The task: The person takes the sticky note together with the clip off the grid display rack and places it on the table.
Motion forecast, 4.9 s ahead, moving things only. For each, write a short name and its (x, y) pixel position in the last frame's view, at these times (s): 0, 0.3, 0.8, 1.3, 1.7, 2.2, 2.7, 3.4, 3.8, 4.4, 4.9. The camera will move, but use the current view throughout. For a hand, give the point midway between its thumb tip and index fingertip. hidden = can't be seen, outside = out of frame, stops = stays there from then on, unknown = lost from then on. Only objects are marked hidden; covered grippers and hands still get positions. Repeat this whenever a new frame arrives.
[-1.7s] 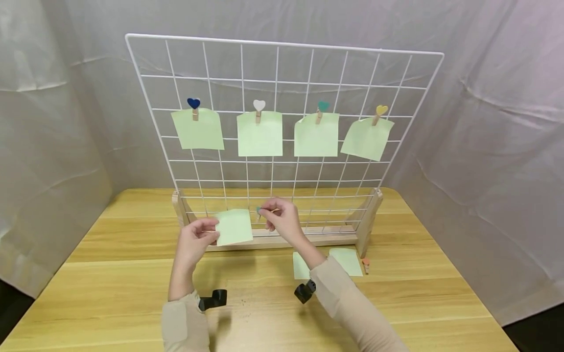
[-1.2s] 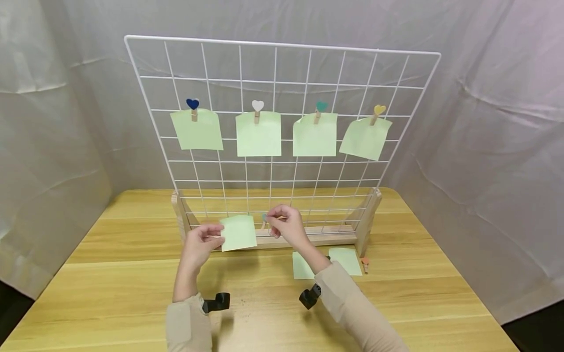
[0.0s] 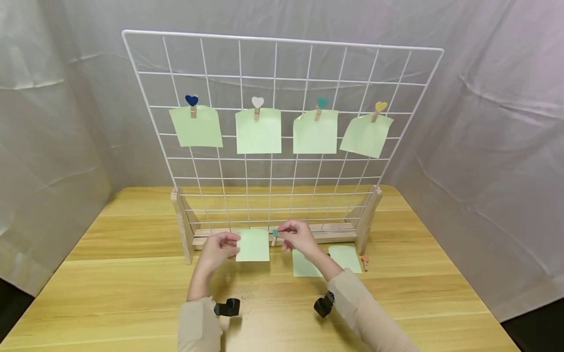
light green sticky note: (253, 245) (256, 247) (260, 252) (264, 257) (265, 262) stops
light teal heart clip: (275, 237) (279, 241) (283, 248) (286, 256) (287, 259) stops
left hand: (241, 244) (244, 246) (249, 251) (253, 254) (256, 257) (257, 260) (256, 261) (251, 253) (247, 246) (238, 232) (232, 223)
right hand: (279, 233) (282, 237) (287, 244) (290, 251) (290, 254) (291, 255) (291, 255) (285, 248) (279, 242) (270, 234) (266, 227)

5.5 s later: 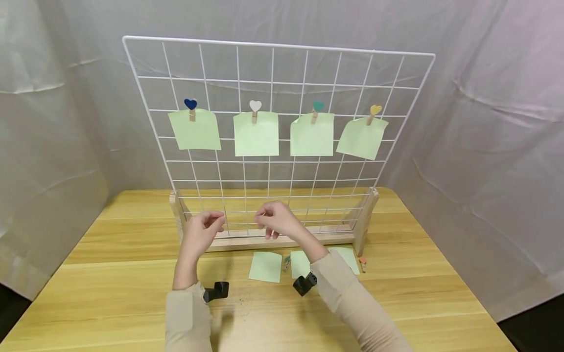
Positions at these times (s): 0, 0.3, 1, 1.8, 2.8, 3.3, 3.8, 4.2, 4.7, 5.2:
left hand: (226, 217) (224, 214) (217, 202) (208, 189) (199, 175) (193, 167) (185, 158) (177, 150) (180, 145) (181, 146)
right hand: (256, 219) (252, 218) (242, 214) (233, 203) (220, 187) (214, 175) (211, 157) (208, 136) (201, 116) (195, 103)

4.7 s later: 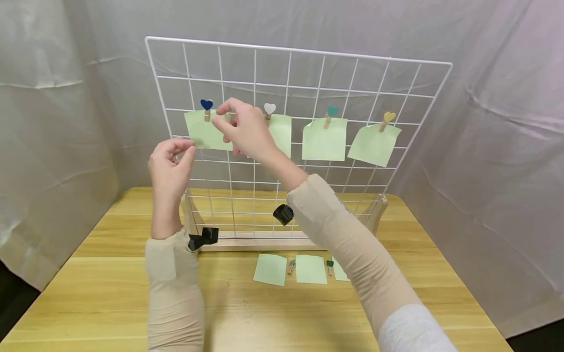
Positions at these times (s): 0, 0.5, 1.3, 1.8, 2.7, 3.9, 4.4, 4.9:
light green sticky note: (210, 131) (210, 131) (210, 132) (210, 132) (209, 131) (209, 138) (206, 149) (209, 158)
dark blue heart clip: (207, 109) (207, 109) (207, 108) (206, 109) (207, 109) (216, 110) (209, 131) (216, 154)
left hand: (194, 145) (195, 145) (196, 141) (197, 142) (200, 142) (198, 154) (198, 162) (200, 174)
right hand: (216, 116) (211, 104) (207, 101) (207, 103) (209, 108) (219, 108) (215, 131) (221, 155)

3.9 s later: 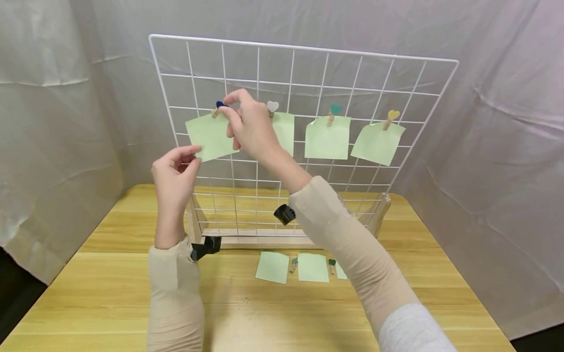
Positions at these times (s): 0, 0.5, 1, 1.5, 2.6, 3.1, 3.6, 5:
light green sticky note: (212, 136) (210, 147) (213, 156) (213, 171) (222, 206) (221, 215) (223, 227) (230, 257)
dark blue heart clip: (219, 108) (212, 129) (219, 152) (231, 174) (246, 202) (248, 210) (249, 219) (251, 252)
left hand: (201, 151) (201, 160) (203, 172) (202, 187) (210, 219) (209, 227) (212, 237) (218, 262)
right hand: (222, 106) (218, 129) (224, 153) (235, 173) (246, 201) (248, 212) (249, 221) (253, 250)

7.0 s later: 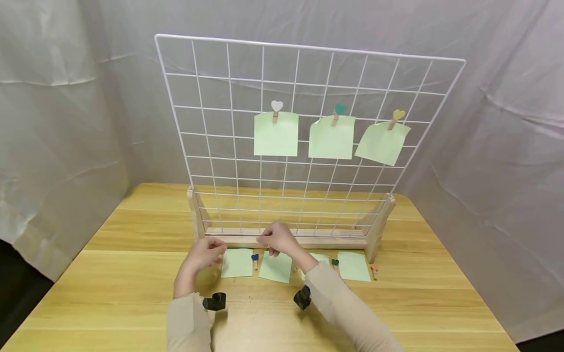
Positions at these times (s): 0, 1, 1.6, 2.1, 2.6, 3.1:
left hand: (227, 247) (246, 212) (252, 193) (250, 173) (249, 155) (254, 143)
right hand: (261, 241) (274, 207) (289, 186) (296, 168) (289, 141) (283, 115)

